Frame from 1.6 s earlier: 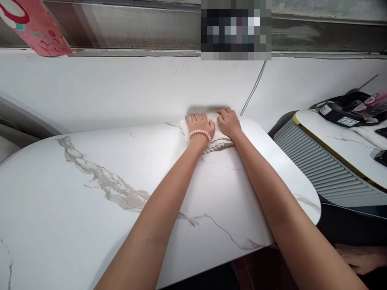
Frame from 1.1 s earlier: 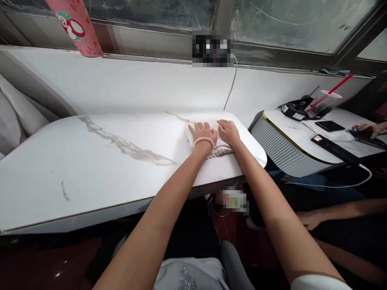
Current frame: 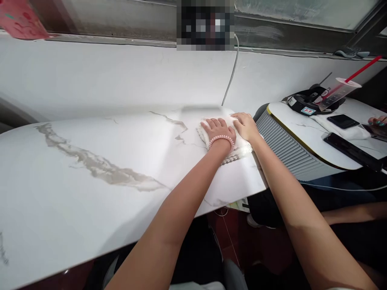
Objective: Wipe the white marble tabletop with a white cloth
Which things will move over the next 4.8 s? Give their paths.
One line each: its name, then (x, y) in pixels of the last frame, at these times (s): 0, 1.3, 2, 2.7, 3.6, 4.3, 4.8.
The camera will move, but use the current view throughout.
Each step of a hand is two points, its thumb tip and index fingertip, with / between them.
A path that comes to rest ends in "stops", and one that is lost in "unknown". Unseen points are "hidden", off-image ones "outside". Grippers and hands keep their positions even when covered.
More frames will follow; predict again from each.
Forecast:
white cloth: (227, 140) (238, 148) (208, 167) (186, 129) (185, 144) (164, 192) (141, 159)
left hand: (229, 127)/(218, 120) (238, 137)/(226, 127) (209, 157)/(197, 144) (183, 116)/(178, 111) (180, 131)/(175, 123) (152, 183)/(149, 165) (129, 144)/(130, 135)
right hand: (235, 122)/(229, 118) (243, 134)/(238, 127) (213, 151)/(210, 142) (190, 114)/(188, 110) (190, 129)/(189, 124) (166, 176)/(167, 168) (142, 140)/(145, 136)

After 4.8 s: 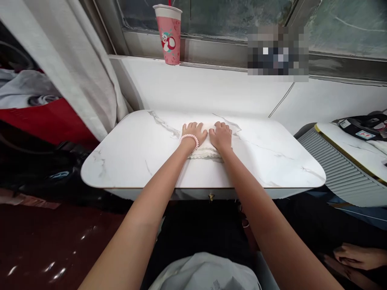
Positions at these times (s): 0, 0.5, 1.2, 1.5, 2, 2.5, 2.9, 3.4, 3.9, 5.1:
white cloth: (206, 143) (200, 123) (200, 134) (200, 146) (190, 172) (159, 162) (166, 137) (165, 120) (159, 125) (129, 166)
left hand: (205, 130)/(202, 125) (201, 112)/(199, 109) (200, 122)/(197, 118) (200, 133)/(198, 128) (194, 155)/(190, 145) unknown
right hand: (213, 129)/(213, 127) (208, 111)/(208, 110) (210, 121)/(209, 121) (210, 133)/(210, 132) (204, 153)/(204, 148) (157, 155)/(165, 139) (167, 121)/(172, 119) (166, 106)/(164, 106) (155, 113)/(155, 112) (126, 155)/(129, 148)

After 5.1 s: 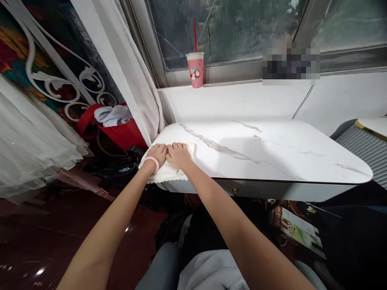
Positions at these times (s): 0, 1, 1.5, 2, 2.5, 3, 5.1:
white cloth: (167, 164) (177, 129) (193, 133) (185, 160) (210, 174) (215, 149) (246, 163)
right hand: (168, 154)/(168, 150) (179, 121)/(178, 121) (192, 125)/(191, 124) (186, 149)/(187, 145) (211, 159)/(207, 154) (216, 136)/(213, 134) (274, 145)/(261, 137)

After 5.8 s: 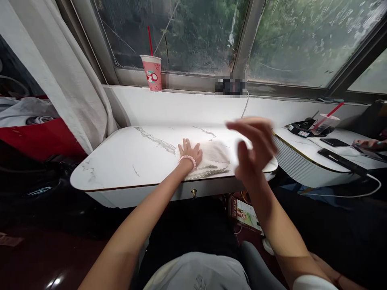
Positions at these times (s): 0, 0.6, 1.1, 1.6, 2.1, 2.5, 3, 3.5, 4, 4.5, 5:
white cloth: (204, 160) (203, 154) (200, 138) (201, 134) (207, 143) (218, 170) (226, 164) (221, 144) (219, 136) (225, 144) (253, 163)
left hand: (200, 149)/(198, 144) (203, 144)/(200, 140) (199, 129)/(197, 127) (200, 126)/(198, 124) (206, 136)/(200, 130) (222, 158)/(215, 148) (234, 154)/(226, 146) (225, 135)/(220, 131) (223, 128)/(219, 125) (230, 137)/(224, 132) (258, 158)/(250, 148)
right hand: (218, 133)/(208, 125) (204, 139)/(202, 143) (204, 126)/(201, 128) (206, 123)/(202, 124) (210, 133)/(205, 131) (224, 153)/(218, 147) (232, 149)/(227, 145) (224, 133)/(220, 130) (223, 126)/(220, 124) (229, 133)/(226, 130) (255, 151)/(249, 145)

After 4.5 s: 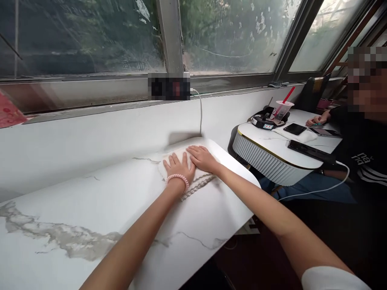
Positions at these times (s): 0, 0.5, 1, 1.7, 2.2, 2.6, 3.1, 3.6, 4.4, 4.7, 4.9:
white cloth: (189, 172) (231, 200) (223, 177) (199, 151) (199, 150) (201, 156) (209, 172) (211, 181) (196, 205) (175, 187) (166, 174)
left hand: (192, 162)/(183, 153) (236, 192)/(221, 174) (225, 169)/(215, 158) (200, 141)/(194, 137) (200, 142)/(194, 137) (204, 148)/(196, 142) (211, 163)/(203, 154) (217, 176)/(208, 164) (193, 194)/(190, 182) (171, 173)/(172, 165) (163, 162)/(165, 157)
right hand: (190, 156)/(185, 150) (229, 180)/(219, 170) (220, 160)/(213, 155) (199, 138)/(195, 134) (199, 138)/(195, 135) (203, 144)/(197, 140) (211, 157)/(204, 152) (216, 168)/(209, 161) (198, 184)/(191, 176) (177, 168)/(173, 164) (170, 159)/(166, 156)

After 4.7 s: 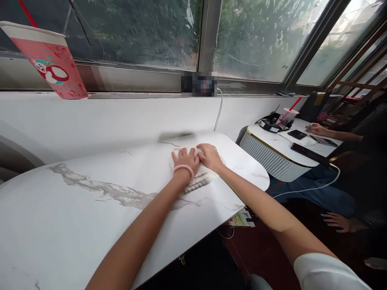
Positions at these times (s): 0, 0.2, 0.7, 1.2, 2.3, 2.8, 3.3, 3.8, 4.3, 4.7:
white cloth: (196, 168) (187, 157) (181, 148) (184, 152) (155, 225) (151, 176) (144, 160) (139, 169) (132, 211) (107, 257)
left hand: (195, 155)/(193, 150) (187, 147)/(186, 143) (180, 137)/(179, 135) (183, 143)/(180, 139) (151, 205)/(149, 190) (148, 163)/(148, 156) (140, 148)/(139, 142) (135, 159)/(132, 152) (122, 203)/(124, 186) (93, 242)/(99, 216)
right hand: (199, 153)/(195, 149) (192, 145)/(188, 142) (184, 135)/(182, 134) (187, 140)/(183, 138) (157, 197)/(152, 193) (153, 159)/(149, 156) (145, 145)/(142, 143) (142, 156)/(138, 151) (129, 200)/(128, 185) (98, 242)/(97, 220)

